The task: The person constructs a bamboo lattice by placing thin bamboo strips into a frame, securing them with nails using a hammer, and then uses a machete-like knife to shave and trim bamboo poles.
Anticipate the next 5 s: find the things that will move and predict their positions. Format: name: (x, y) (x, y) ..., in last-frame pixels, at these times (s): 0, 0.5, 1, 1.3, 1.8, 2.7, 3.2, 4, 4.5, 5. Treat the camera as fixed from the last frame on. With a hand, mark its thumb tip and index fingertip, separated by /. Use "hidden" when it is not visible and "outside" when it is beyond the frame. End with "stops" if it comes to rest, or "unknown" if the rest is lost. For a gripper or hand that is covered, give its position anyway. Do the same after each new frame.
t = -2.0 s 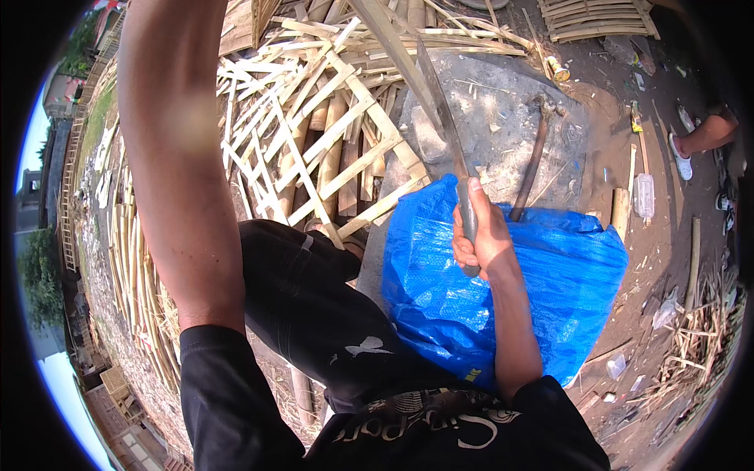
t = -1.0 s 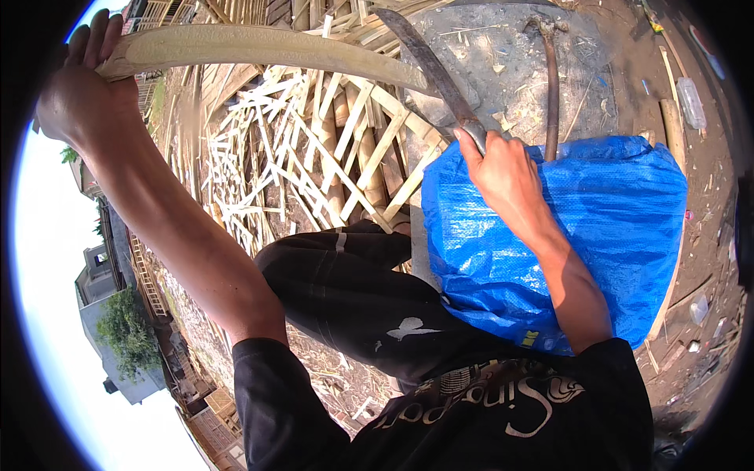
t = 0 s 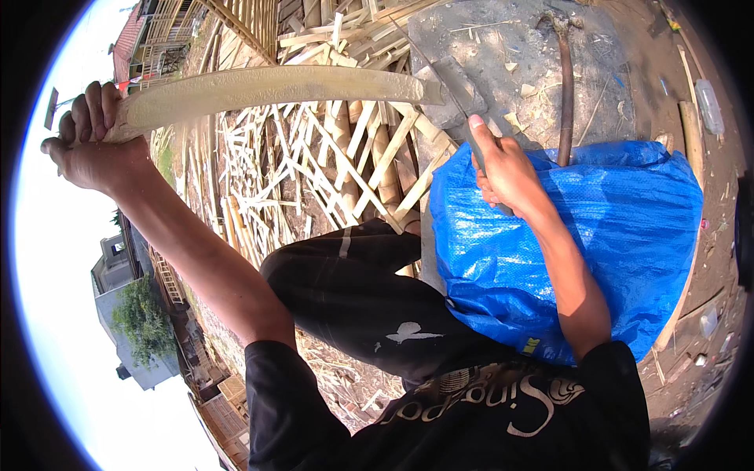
machete with dark handle: (459, 100) (449, 92) (455, 96) (444, 107) (458, 102) (409, 108) (535, 177) (508, 201) (510, 205) (503, 210)
wide flat bamboo slat: (265, 85) (266, 117) (261, 133) (254, 133) (259, 122) (261, 128) (261, 119) (264, 127) (262, 129) (270, 134)
left hand: (44, 150)/(76, 141) (47, 211)/(82, 202) (47, 259)/(83, 223) (45, 273)/(77, 223) (62, 181)/(89, 190) (72, 184)/(88, 180) (86, 163)/(104, 165) (90, 191)/(106, 216) (91, 200)/(100, 228) (76, 207)/(98, 233)
right hand: (474, 117)/(485, 169) (468, 126)/(475, 173) (474, 123)/(500, 173) (467, 121)/(495, 191) (476, 115)/(497, 170) (433, 151)/(458, 185) (578, 260)/(580, 275) (537, 292)/(548, 294) (530, 296)/(556, 298) (520, 294)/(540, 298)

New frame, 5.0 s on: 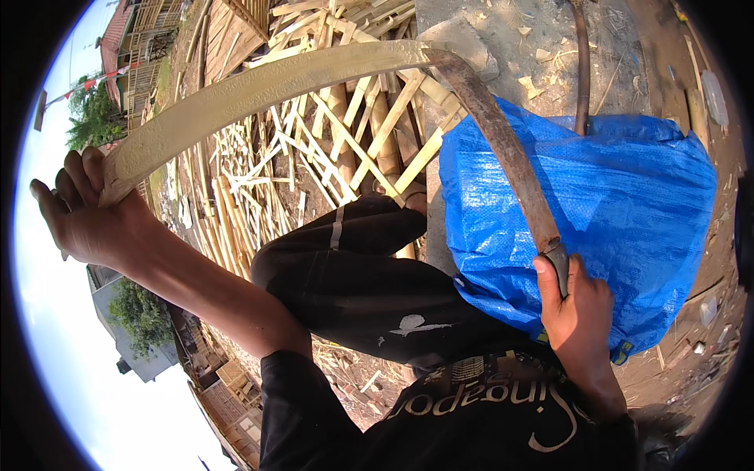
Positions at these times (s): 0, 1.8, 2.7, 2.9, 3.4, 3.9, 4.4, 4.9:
machete with dark handle: (522, 177) (520, 161) (551, 106) (561, 101) (564, 97) (559, 102) (552, 124) (567, 134)
wide flat bamboo slat: (262, 86) (275, 81) (294, 85) (300, 78) (308, 80) (295, 84) (301, 74) hidden
left hand: (43, 183)/(65, 210) (94, 225)/(96, 188) (281, 264)/(284, 239) (283, 260)/(286, 235) (284, 263)/(289, 237) (276, 266)/(284, 240) (245, 264)/(258, 241) (227, 224)/(247, 201)
right hand: (541, 269)/(561, 275) (558, 255)/(559, 273) (627, 198)/(650, 207) (640, 194)/(664, 203) (638, 186)/(658, 191) (631, 187)/(650, 197) (607, 199)/(626, 211) (612, 199)/(628, 216)

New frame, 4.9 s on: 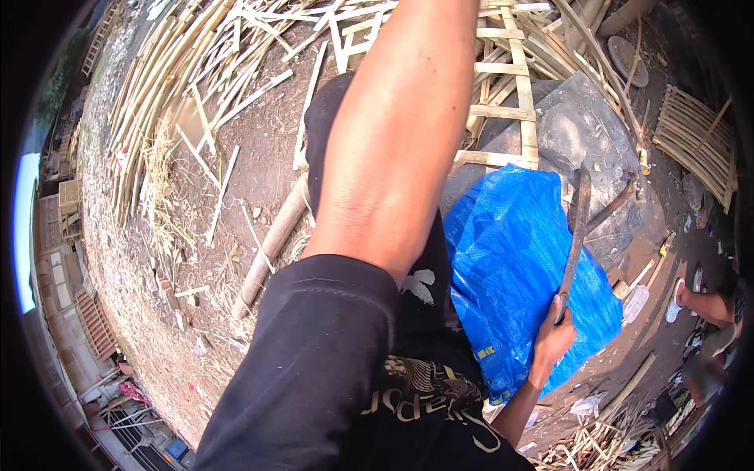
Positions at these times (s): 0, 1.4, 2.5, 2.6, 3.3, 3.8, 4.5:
machete with dark handle: (577, 244) (540, 329) stops
wide flat bamboo slat: hidden (563, 184) (640, 216) (643, 220) (670, 173) (593, 167) (578, 165)
bamboo lattice frame: (477, 68) (477, 68) (433, 67) (433, 65) (546, 20) (555, 102) (548, 119)
left hand: (320, 10)/(340, 19) (409, 34)/(433, 46) (431, 77)/(416, 93) (429, 76)/(415, 91) (505, 18)/(477, 32) (514, 100)/(484, 104) (518, 123)/(487, 126)
right hand: (557, 297)/(553, 314) (577, 313)/(629, 309) (619, 310)/(628, 314) (619, 311)/(629, 315) (650, 241)/(636, 232) (586, 195)/(578, 196) (570, 191)/(572, 194)

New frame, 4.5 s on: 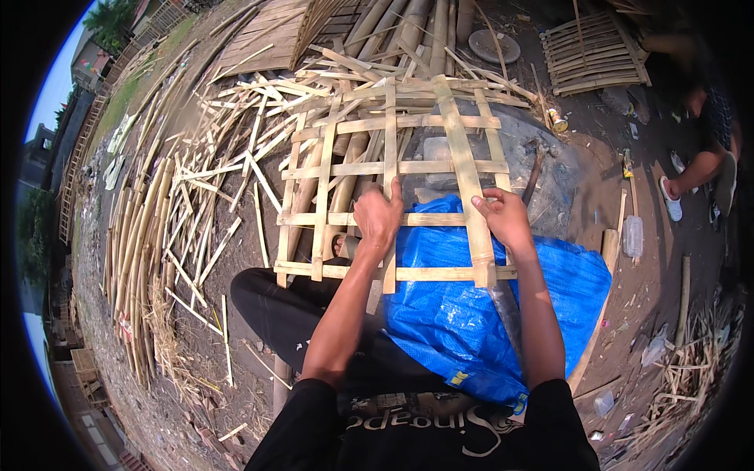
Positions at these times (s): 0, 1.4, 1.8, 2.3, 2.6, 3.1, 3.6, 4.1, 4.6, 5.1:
wide flat bamboo slat: (467, 174) (471, 169) (474, 173) (468, 170) (467, 173) (466, 174) (491, 166) (436, 111) (381, 100) (354, 132)
bamboo lattice frame: (391, 168) (395, 168) (398, 168) (394, 170) (395, 170) (394, 172) (411, 153) (357, 105) (332, 171) (328, 200)
left hand: (397, 180)/(381, 198) (404, 181)/(385, 195) (408, 184)/(387, 196) (407, 186)/(387, 197) (406, 186)/(388, 198) (406, 188)/(389, 202) (417, 175)/(399, 184) (369, 112)/(342, 125) (369, 154)/(350, 165) (371, 197)/(364, 203)
right hand: (471, 201)/(481, 200) (469, 198)/(484, 178) (470, 193)/(482, 177) (466, 197)/(479, 179) (466, 201)/(477, 183) (466, 202)/(480, 184) (484, 203)/(547, 181) (438, 128)/(475, 109) (401, 116)/(406, 95) (383, 141)/(386, 116)

